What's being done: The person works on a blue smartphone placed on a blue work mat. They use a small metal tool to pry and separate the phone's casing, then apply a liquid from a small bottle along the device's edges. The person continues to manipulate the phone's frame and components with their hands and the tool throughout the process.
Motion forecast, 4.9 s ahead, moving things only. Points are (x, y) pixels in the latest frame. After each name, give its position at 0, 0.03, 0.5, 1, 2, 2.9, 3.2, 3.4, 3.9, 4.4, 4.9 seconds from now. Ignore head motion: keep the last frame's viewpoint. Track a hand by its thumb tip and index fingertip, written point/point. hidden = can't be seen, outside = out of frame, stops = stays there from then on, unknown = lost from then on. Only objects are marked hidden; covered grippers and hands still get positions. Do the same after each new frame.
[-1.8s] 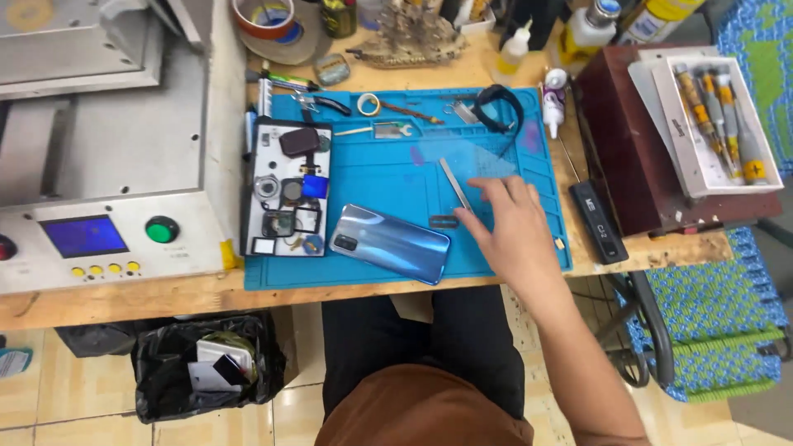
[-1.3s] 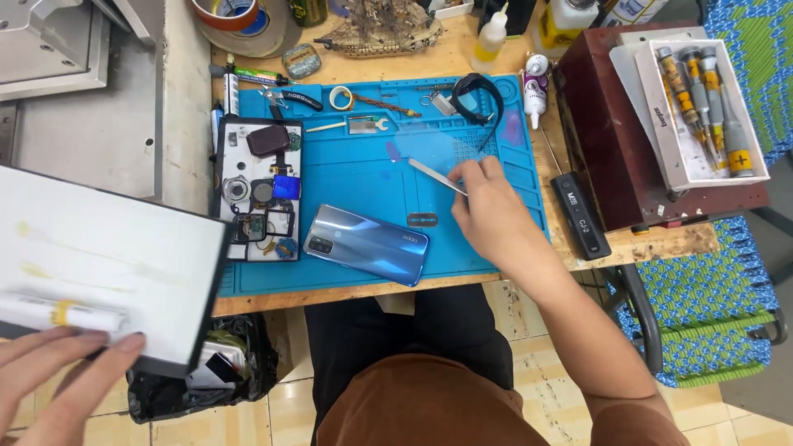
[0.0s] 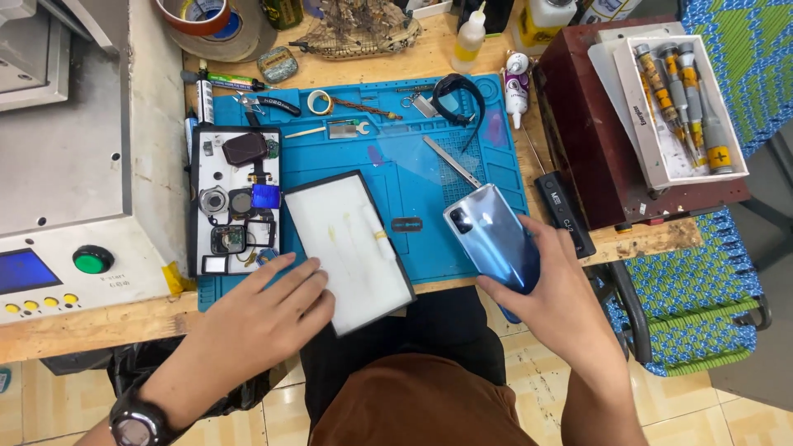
blue smartphone: (496, 245) (494, 246) (486, 246) (490, 254) (431, 229) (442, 212) (437, 212) (437, 217) stops
shallow white tray with black rim: (348, 253) (345, 250) (327, 226) (322, 236) stops
dark razor blade: (406, 224) (406, 224) (406, 224) (405, 219) (444, 201) (478, 233) (474, 230) (469, 237) stops
left hand: (311, 300)/(321, 300) (306, 295)/(316, 296) (359, 256)/(382, 235) (405, 229)/(397, 215) (448, 208)/(457, 167) (402, 221)/(429, 201) (421, 240)/(430, 217) stops
right hand: (482, 281)/(519, 218) (482, 283)/(517, 220) (475, 283)/(509, 219) (488, 294)/(501, 223) (453, 208)/(444, 193) (481, 217)/(476, 208) (480, 212)/(476, 207) (472, 217)/(470, 210) stops

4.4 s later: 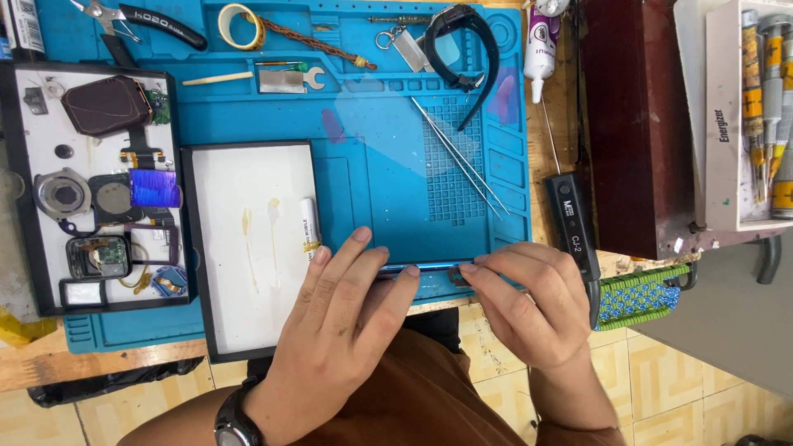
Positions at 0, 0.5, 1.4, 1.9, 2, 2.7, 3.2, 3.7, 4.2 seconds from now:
blue smartphone: (418, 266) (419, 266) (426, 267) (432, 271) (433, 271) (434, 284) (428, 293) (423, 274) (432, 264)
dark razor blade: (458, 275) (459, 275) (462, 261) (463, 263) (463, 262) (460, 227) (457, 204) stops
small squeeze bottle with yellow label: outside outside outside outside outside outside outside (712, 8) (532, 324)
left hand: (396, 296)/(414, 275) (397, 297)/(412, 276) (397, 298)/(415, 272) (395, 294)/(421, 279) (396, 295)/(424, 281) (368, 295)/(426, 260) (383, 306)/(415, 253) (388, 293)/(407, 234) (395, 288)/(415, 227)
right hand: (470, 270)/(469, 266) (470, 273)/(468, 266) (472, 271)/(467, 258) (470, 274)/(464, 265) (470, 275)/(464, 266) (490, 264)/(484, 223) outside (624, 37)/(730, 48) (498, 325)/(522, 282)

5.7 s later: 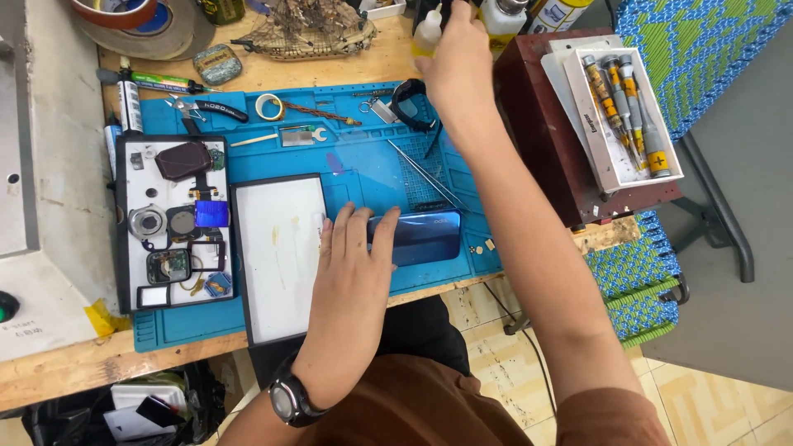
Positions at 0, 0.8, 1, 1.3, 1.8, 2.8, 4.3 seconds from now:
dark razor blade: (431, 206) (435, 221) (436, 227) (435, 232) (436, 228) (427, 222) (416, 211)
small squeeze bottle with yellow label: (426, 37) (416, 45) (416, 45) (416, 45) (416, 45) (416, 45) (459, 94)
left hand: (372, 262)/(393, 211) (373, 257)/(398, 216) (378, 255)/(400, 219) (382, 255)/(401, 223) (385, 260)/(402, 227) (381, 255)/(397, 226) (384, 265)/(386, 216)
right hand: (418, 58)/(443, 15) (440, 213)/(439, 209) (440, 220)/(438, 212) (441, 224)/(437, 218) (440, 221)/(440, 222) (430, 226)/(428, 223) (464, 101)/(502, 90)

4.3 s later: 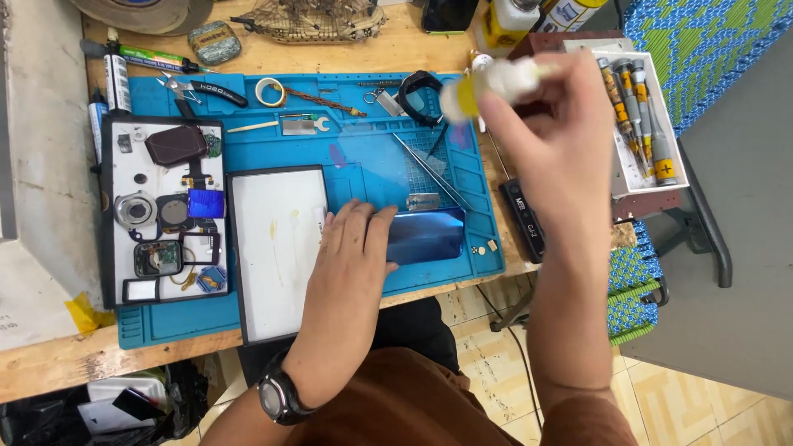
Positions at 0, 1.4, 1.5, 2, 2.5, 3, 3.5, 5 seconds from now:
blue smartphone: (413, 237) (416, 239) (415, 243) (419, 239) (422, 235) (420, 233) (419, 231) (416, 254)
dark razor blade: (424, 199) (424, 199) (424, 199) (424, 199) (437, 222) (435, 219) (434, 219) (420, 248)
small squeeze bottle with yellow label: (488, 89) (448, 37) (428, 24) (415, 40) stops
left hand: (386, 262)/(392, 212) (380, 263)/(396, 220) (375, 266)/(395, 222) (375, 264)/(397, 223) (382, 257)/(402, 229) (386, 258)/(402, 231) (386, 258)/(403, 226) (418, 256)/(405, 260)
right hand: (487, 97)/(527, 89) (431, 41)/(454, 25) (416, 26)/(437, 4) (450, 114)/(444, 107) (441, 227)/(443, 212) (438, 226)/(433, 220) (442, 227)/(434, 218) (462, 179)/(449, 179)

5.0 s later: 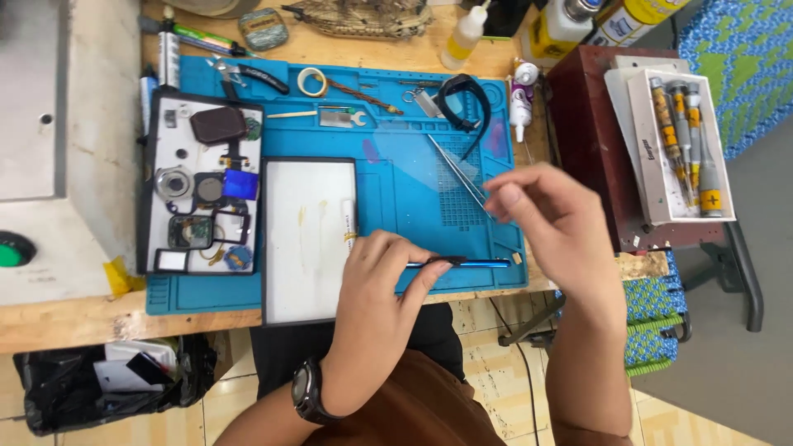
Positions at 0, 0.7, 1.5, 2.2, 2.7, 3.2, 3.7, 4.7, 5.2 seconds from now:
translucent purple plastic pick: (496, 138) (496, 138) (496, 138) (497, 132) (515, 160) (502, 263) (477, 253) (471, 252) (472, 259)
left hand: (442, 266)/(428, 268) (444, 272)/(425, 273) (442, 277)/(424, 276) (447, 275)/(429, 275) (446, 269)/(427, 269) (447, 260)/(431, 259) (446, 254)/(428, 255) (445, 252)/(438, 249) (440, 255)/(438, 252)
right hand: (496, 193)/(482, 193) (488, 146)/(501, 131) (506, 136)/(508, 117) (489, 152)/(489, 124) (524, 170)/(521, 167) (505, 266)/(506, 262) (484, 253)/(482, 247) (476, 256)/(476, 246) (473, 267)/(485, 250)

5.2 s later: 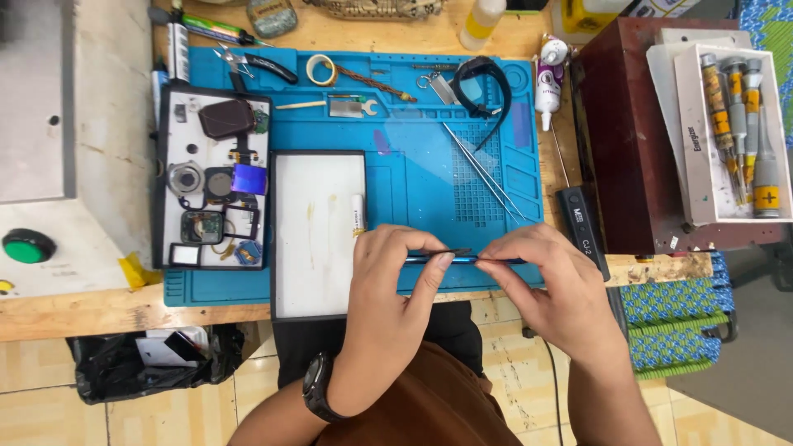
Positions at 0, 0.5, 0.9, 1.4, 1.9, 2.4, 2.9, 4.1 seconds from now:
blue smartphone: (452, 259) (455, 273) (459, 273) (479, 202) (463, 209) (461, 212) (459, 213) (451, 197)
dark razor blade: (451, 253) (315, 115) (330, 118) (345, 121) stops
translucent purple plastic pick: (478, 260) (493, 269) (505, 271) (496, 246) (488, 222) (480, 201) (479, 200) (507, 228)
left hand: (442, 257)/(442, 253) (324, 127)/(314, 110) (366, 109)/(334, 81) (444, 200)/(490, 174) (432, 195)/(465, 194) (432, 191)/(469, 186) (433, 189)/(467, 188) (471, 268)/(494, 207)
right hand: (480, 268)/(491, 252) (488, 285)/(490, 225) (493, 286)/(495, 221) (503, 205)/(548, 162) (490, 213)/(498, 185) (482, 202)/(487, 195) (481, 201)/(486, 196) (510, 228)/(513, 229)

